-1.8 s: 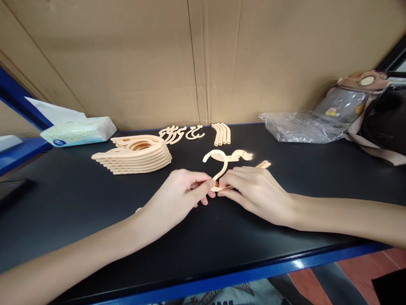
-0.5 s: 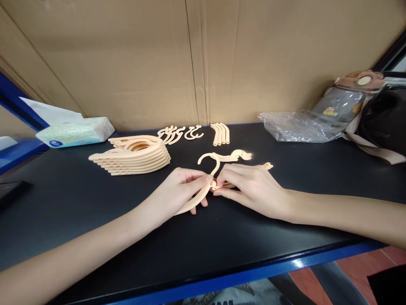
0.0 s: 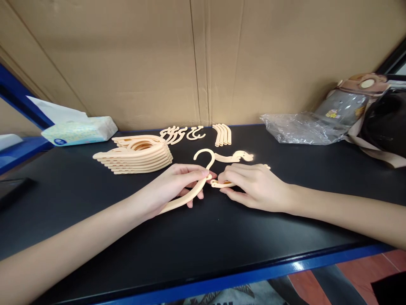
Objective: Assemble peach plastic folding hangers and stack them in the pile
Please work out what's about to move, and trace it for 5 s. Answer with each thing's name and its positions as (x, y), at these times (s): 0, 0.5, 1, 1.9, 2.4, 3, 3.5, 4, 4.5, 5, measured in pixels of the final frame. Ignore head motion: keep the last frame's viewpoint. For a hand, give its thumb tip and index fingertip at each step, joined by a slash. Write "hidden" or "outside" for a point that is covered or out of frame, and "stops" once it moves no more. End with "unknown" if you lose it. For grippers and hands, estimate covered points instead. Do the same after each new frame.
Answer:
peach hanger arm with hook: (189, 196) (188, 198) (186, 197) (189, 199) (186, 198) (189, 199) (189, 198) (189, 198) (199, 185) (197, 188)
peach hanger arm without hook: (226, 184) (225, 185) (223, 185) (220, 190) (223, 184) (218, 190) (218, 191) (219, 190) (228, 187) (231, 180)
left hand: (213, 172)/(218, 179) (214, 174)/(220, 178) (213, 176)/(218, 179) (216, 183)/(216, 190) (213, 181)/(218, 181) (214, 184)/(217, 189) (212, 182)/(218, 186) (212, 181)/(220, 188) (213, 183)/(205, 201) (220, 195)/(198, 195)
right hand: (224, 188)/(222, 188) (224, 189)/(220, 186) (221, 188)/(226, 186) (222, 195)/(224, 190) (222, 187)/(226, 183) (220, 194)/(223, 188) (221, 196)/(224, 190) (223, 194)/(224, 190) (222, 194)/(227, 189) (220, 191)/(231, 178)

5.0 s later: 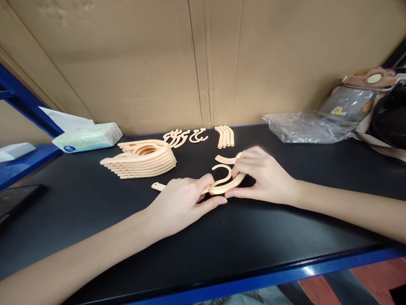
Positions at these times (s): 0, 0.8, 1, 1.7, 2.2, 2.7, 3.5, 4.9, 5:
peach hanger arm with hook: (202, 191) (202, 191) (202, 191) (209, 202) (221, 197) (229, 190) (234, 187) (247, 190) (247, 190)
peach hanger arm without hook: (235, 182) (230, 179) (230, 178) (237, 174) (232, 170) (227, 171) (231, 173) (245, 174) (245, 174)
left hand: (225, 198)/(203, 198) (223, 194)/(204, 198) (222, 194)/(204, 198) (223, 209)/(210, 198) (220, 202)/(207, 190) (212, 185)/(212, 181) (213, 187)/(219, 187) (217, 186)/(224, 176) (216, 184)/(224, 171)
right hand: (226, 194)/(236, 180) (230, 187)/(232, 182) (229, 183)/(228, 176) (230, 176)/(241, 182) (240, 175)/(237, 173) (240, 173)/(234, 173) (246, 172)/(242, 178) (249, 161)/(253, 162) (247, 162)/(251, 163)

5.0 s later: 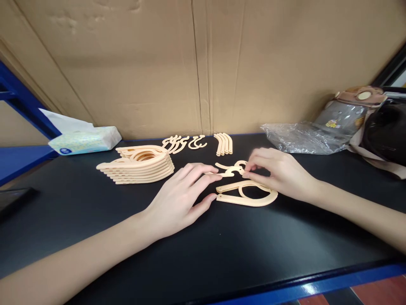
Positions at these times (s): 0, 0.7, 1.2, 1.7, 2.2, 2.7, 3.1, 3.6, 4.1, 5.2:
peach hanger arm with hook: (244, 201) (237, 202) (239, 201) (237, 215) (236, 200) (237, 193) (238, 193) (232, 199) stops
peach hanger arm without hook: (243, 184) (235, 185) (234, 186) (234, 181) (239, 164) (242, 164) (243, 161) (240, 162) (240, 164) (240, 171)
small peach hanger extension: (231, 171) (224, 197) (219, 185) (217, 183) (202, 175) (210, 195) (211, 198) (212, 201) (213, 203) (215, 201)
left hand: (214, 194)/(222, 180) (223, 206)/(224, 194) (216, 193)/(215, 185) (213, 189)/(214, 185) (203, 175)/(206, 187) (205, 201)/(210, 201) (207, 202)/(203, 208) (224, 207)/(205, 208) (225, 211)/(205, 209) (223, 207)/(202, 203)
right hand: (245, 172)/(249, 173) (239, 195)/(242, 201) (238, 206)/(242, 199) (244, 215)/(245, 215) (241, 200)/(241, 201) (238, 198)/(242, 196) (238, 198)/(241, 196) (236, 204)/(230, 195) (237, 204)/(230, 198) (237, 205)/(229, 201)

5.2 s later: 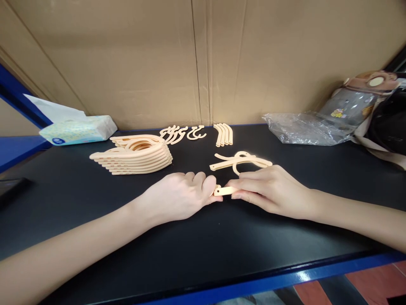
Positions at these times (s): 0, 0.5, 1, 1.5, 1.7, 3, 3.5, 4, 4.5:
peach hanger arm with hook: (230, 191) (229, 191) (229, 191) (231, 190) (231, 191) (230, 190) (233, 194) (239, 194) (240, 198)
small peach hanger extension: (214, 191) (214, 191) (213, 192) (212, 194) (211, 196) (210, 196) (184, 193) (176, 191) (177, 184)
left hand: (221, 198)/(200, 193) (221, 199)/(199, 194) (221, 198)/(199, 194) (221, 197)/(200, 194) (221, 197)/(201, 194) (222, 204)/(202, 198) (224, 199)/(208, 200) (224, 202)/(205, 201) (211, 201)/(206, 205)
right hand: (236, 195)/(228, 191) (235, 195)/(227, 191) (235, 196)/(227, 190) (236, 196)/(227, 194) (237, 196)/(228, 194) (237, 195)/(227, 190) (233, 200)/(224, 191) (243, 172)/(244, 174) (239, 174)/(236, 175)

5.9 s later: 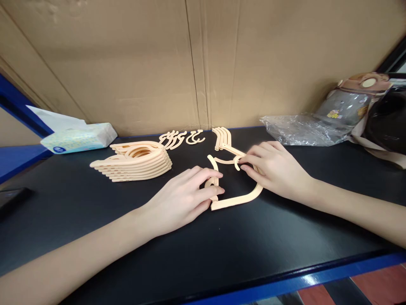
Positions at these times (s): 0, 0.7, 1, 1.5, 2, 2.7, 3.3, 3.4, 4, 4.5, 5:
peach hanger arm with hook: (240, 200) (238, 211) (235, 208) (233, 203) (226, 194) (212, 202) (200, 184) (201, 182) (200, 176) (200, 173) (208, 167)
peach hanger arm without hook: (239, 153) (239, 157) (239, 158) (235, 160) (232, 169) (230, 182) (216, 204) (216, 203) (210, 208) stops
small peach hanger extension: (214, 180) (218, 190) (223, 186) (232, 196) (216, 180) (215, 179) (212, 180) (214, 180) (211, 176) (208, 174) hidden
small peach hanger extension: (233, 161) (233, 161) (233, 161) (233, 161) (233, 161) (233, 161) (233, 161) (233, 161) (233, 161) (249, 169) (253, 173)
left hand: (208, 195)/(221, 196) (222, 228)/(212, 217) (212, 215)/(226, 206) (208, 208)/(228, 205) (209, 187)/(216, 177) (208, 181)/(210, 174) (207, 188)/(208, 176) (207, 187)/(210, 178) (204, 178)/(209, 175) (200, 175)/(206, 175) (222, 212)/(216, 198)
right hand: (245, 166)/(240, 164) (242, 169)/(236, 166) (241, 170)/(236, 167) (240, 174)/(235, 171) (239, 182)/(231, 179) (238, 205)/(224, 189) (235, 212)/(217, 192) (235, 205)/(221, 188) (247, 164)/(235, 157) (254, 160)/(244, 165) (246, 165)/(250, 162)

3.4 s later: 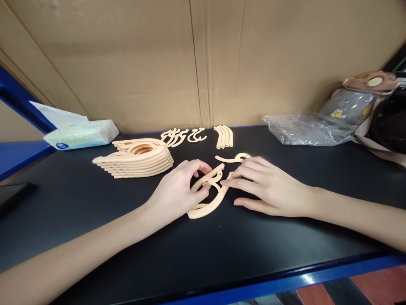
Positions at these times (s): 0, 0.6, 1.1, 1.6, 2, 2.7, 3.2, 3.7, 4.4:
peach hanger arm with hook: (202, 180) (202, 174) (202, 171) (209, 166) (209, 165) (208, 164) (210, 165) stops
peach hanger arm without hook: (217, 201) (211, 206) (209, 205) (211, 204) (210, 197) (213, 187) (215, 185) stops
small peach hanger extension: (215, 178) (212, 174) (209, 172) hidden hidden hidden hidden hidden hidden
small peach hanger extension: (235, 158) (235, 159) (251, 167) (254, 172) (243, 170) (243, 164) (242, 167) (244, 173) (246, 174)
left hand: (208, 185)/(211, 176) (206, 176)/(210, 173) (201, 173)/(207, 173) (223, 210)/(217, 196) (218, 202)/(211, 200) (217, 192)/(205, 200) (217, 191)/(213, 195) (219, 192)/(208, 202) (218, 192)/(216, 197)
right hand: (236, 203)/(223, 186) (248, 163)/(236, 155) (256, 159)/(245, 163) (247, 164)/(251, 161) (254, 165)/(233, 165) (245, 166)/(244, 170) (243, 170)/(237, 171) (241, 175)/(244, 184) (237, 182)/(246, 192)

